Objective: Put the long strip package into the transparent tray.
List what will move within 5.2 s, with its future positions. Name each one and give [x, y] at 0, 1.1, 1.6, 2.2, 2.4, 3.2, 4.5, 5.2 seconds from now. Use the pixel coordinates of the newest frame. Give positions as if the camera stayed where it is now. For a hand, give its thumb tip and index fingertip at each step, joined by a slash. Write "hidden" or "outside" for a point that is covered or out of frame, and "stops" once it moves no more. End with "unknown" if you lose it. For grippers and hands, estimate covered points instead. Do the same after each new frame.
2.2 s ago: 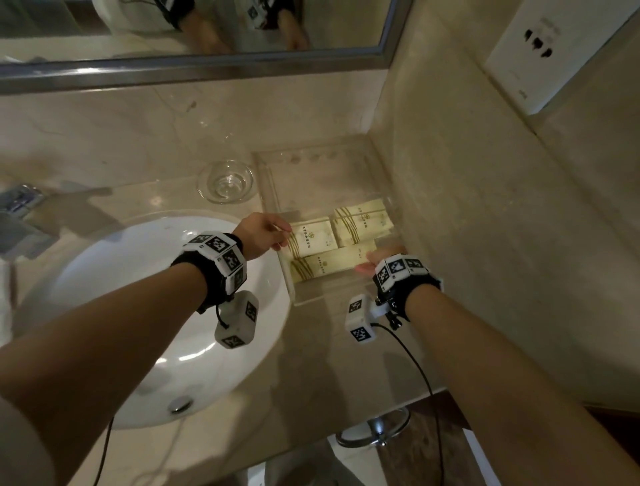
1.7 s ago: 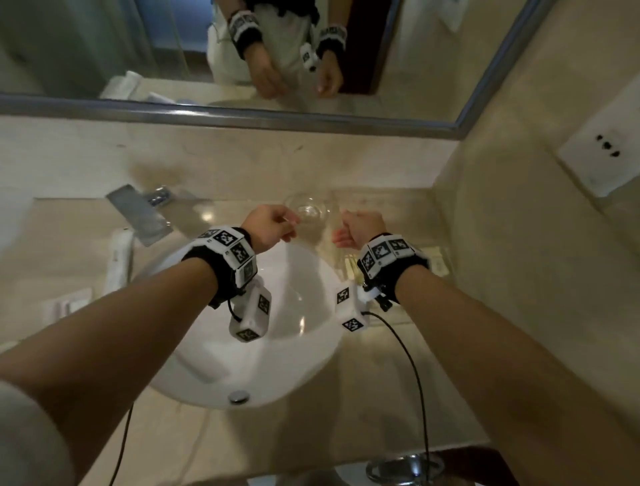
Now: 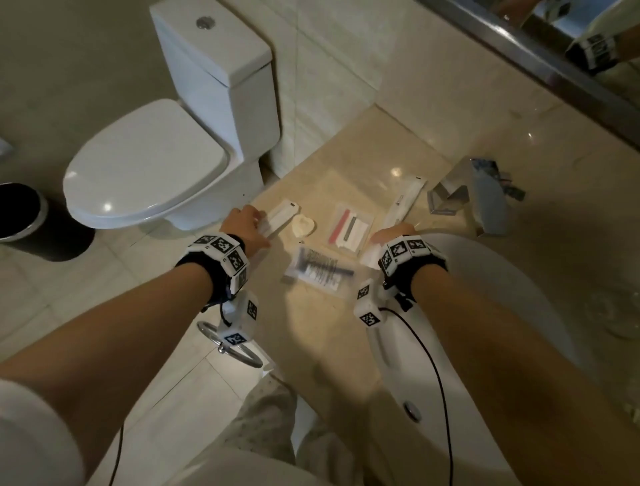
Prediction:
long white strip package: [396, 215] [583, 198] outside outside outside outside outside outside
long white strip package: [270, 224] [417, 188] [563, 270] [603, 341] [576, 342] [558, 340] [615, 391] [617, 405]
left hand: [272, 245]/[258, 218] [517, 136]/[488, 160] outside outside outside outside outside outside
right hand: [365, 254]/[366, 252] [541, 229]/[578, 229] outside outside outside outside outside outside

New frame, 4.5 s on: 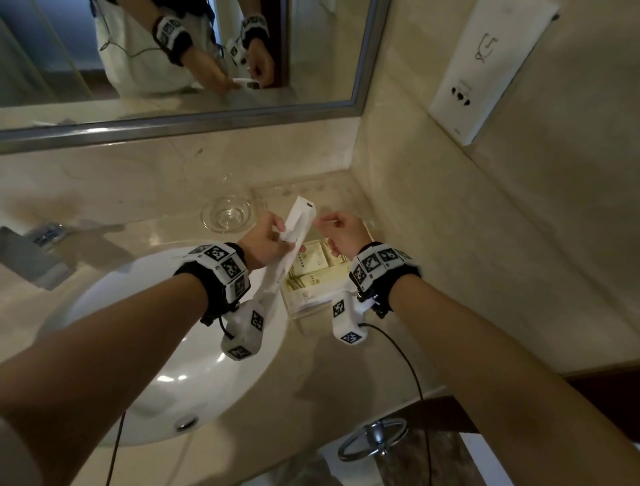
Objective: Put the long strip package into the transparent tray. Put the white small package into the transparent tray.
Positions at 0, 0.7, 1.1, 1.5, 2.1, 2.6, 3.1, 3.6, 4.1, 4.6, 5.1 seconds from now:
long white strip package: [287, 248] [292, 254] [303, 259] [294, 250] [294, 229] [334, 263] [337, 287] [319, 297] stops
left hand: [289, 244]/[282, 232] [308, 264]/[302, 265] [300, 265]/[301, 267] [301, 248]/[296, 252] [276, 210]/[272, 211] [298, 266]/[299, 259] [300, 287]/[302, 282] [295, 278]/[293, 277] [136, 253]/[139, 260] outside outside
right hand: [315, 220]/[317, 223] [323, 204]/[330, 221] [330, 220]/[335, 212] [319, 209]/[322, 218] [327, 245]/[325, 251] [372, 242]/[374, 240] [372, 269]/[384, 261] [365, 254]/[372, 261] [188, 222]/[196, 232] outside outside

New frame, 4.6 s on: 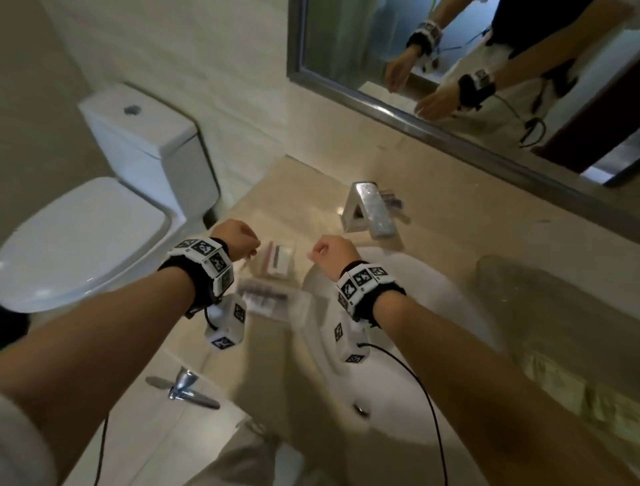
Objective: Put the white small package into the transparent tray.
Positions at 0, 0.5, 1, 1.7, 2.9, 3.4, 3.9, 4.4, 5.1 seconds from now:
small white packet with pink stripe: [278, 261] [277, 256] [282, 259] [382, 219] [603, 373] [562, 406] [543, 399] [559, 407] [559, 407]
translucent razor packet: [270, 300] [270, 300] [266, 305] [360, 276] [529, 342] [519, 331] [514, 330] [568, 347] [599, 352]
left hand: [257, 242]/[255, 248] [253, 281]/[248, 266] [258, 286]/[255, 279] [342, 259]/[343, 262] [569, 338]/[549, 345] [547, 341]/[536, 346] [528, 341]/[523, 339] [559, 353]/[592, 355] [569, 377]/[575, 342]
right hand: [309, 252]/[313, 256] [282, 258]/[294, 242] [281, 260]/[296, 242] [400, 213]/[394, 230] [610, 390]/[621, 392] [570, 421]/[584, 421] [562, 415]/[578, 420] [603, 358]/[579, 371] [627, 362]/[623, 368]

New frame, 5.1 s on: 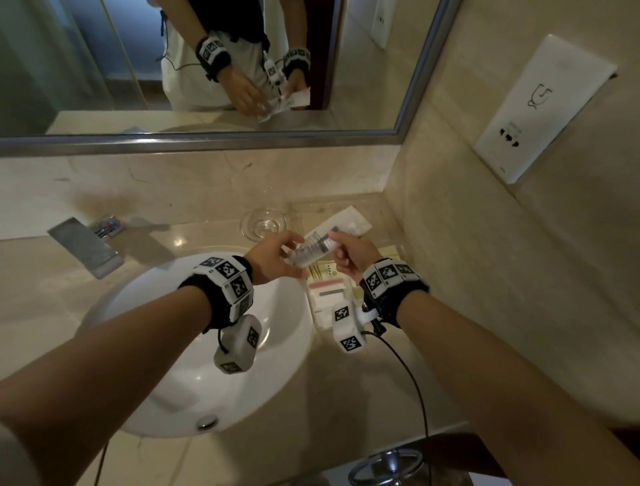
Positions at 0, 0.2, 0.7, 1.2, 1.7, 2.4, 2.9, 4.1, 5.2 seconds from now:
translucent razor packet: [326, 238] [333, 242] [334, 242] [346, 248] [353, 265] [379, 251] [400, 278] [380, 284] [371, 282]
left hand: [305, 272]/[302, 244] [305, 263]/[305, 245] [312, 257]/[314, 255] [319, 257]/[322, 255] [319, 253]/[320, 251] [333, 255]/[330, 246] [330, 261]/[328, 257] [331, 282]/[329, 278] [322, 279]/[322, 279]
right hand: [330, 235]/[328, 242] [336, 230]/[334, 241] [340, 241]/[335, 260] [341, 246]/[338, 242] [343, 264]/[339, 264] [387, 255]/[387, 254] [413, 267]/[410, 260] [389, 278]/[408, 264] [350, 275]/[349, 284]

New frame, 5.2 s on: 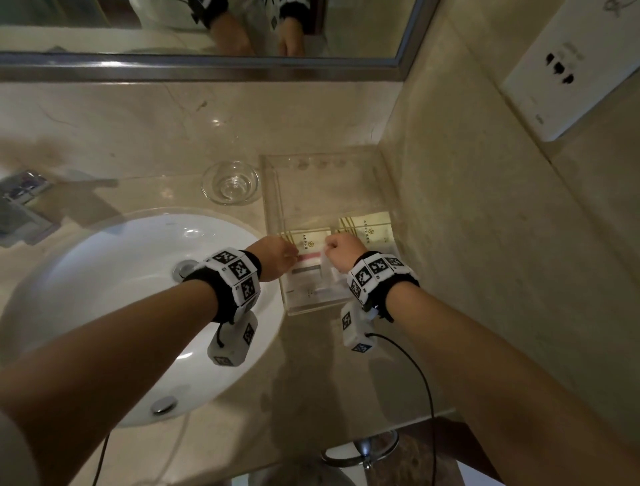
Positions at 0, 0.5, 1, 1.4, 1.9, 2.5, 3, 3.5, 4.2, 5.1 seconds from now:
left hand: [295, 253]/[297, 251] [296, 253]/[295, 253] [296, 251]/[290, 253] [301, 249]/[290, 251] [287, 256]/[287, 258] [292, 257]/[286, 256] [293, 258]/[288, 255] [293, 261]/[293, 256] [304, 265]/[291, 261] [302, 264]/[298, 262]
right hand: [330, 247]/[328, 258] [351, 242]/[347, 240] [355, 251]/[347, 233] [347, 241]/[336, 235] [333, 249]/[328, 250] [337, 249]/[334, 261] [339, 252]/[331, 262] [333, 255]/[321, 262] [340, 252]/[337, 253] [332, 248]/[324, 259]

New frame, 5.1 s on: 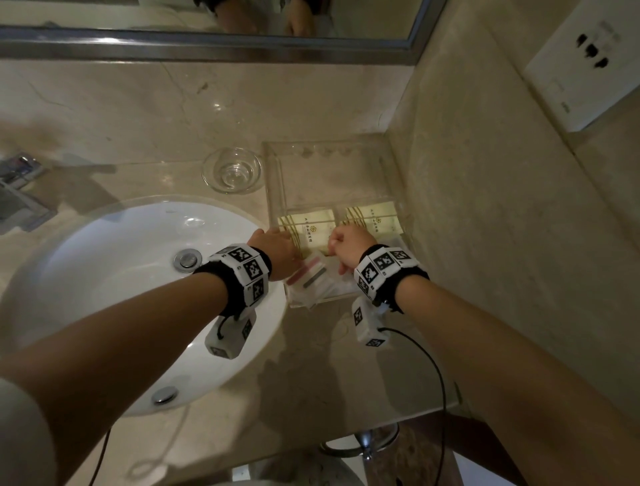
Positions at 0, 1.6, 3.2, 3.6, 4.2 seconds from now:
left hand: [305, 256]/[301, 253] [306, 251]/[309, 249] [344, 243]/[341, 249] [344, 240]/[341, 247] [343, 237]/[339, 246]
right hand: [337, 240]/[328, 251] [353, 229]/[348, 235] [383, 254]/[364, 250] [380, 254]/[360, 247] [385, 255]/[361, 247]

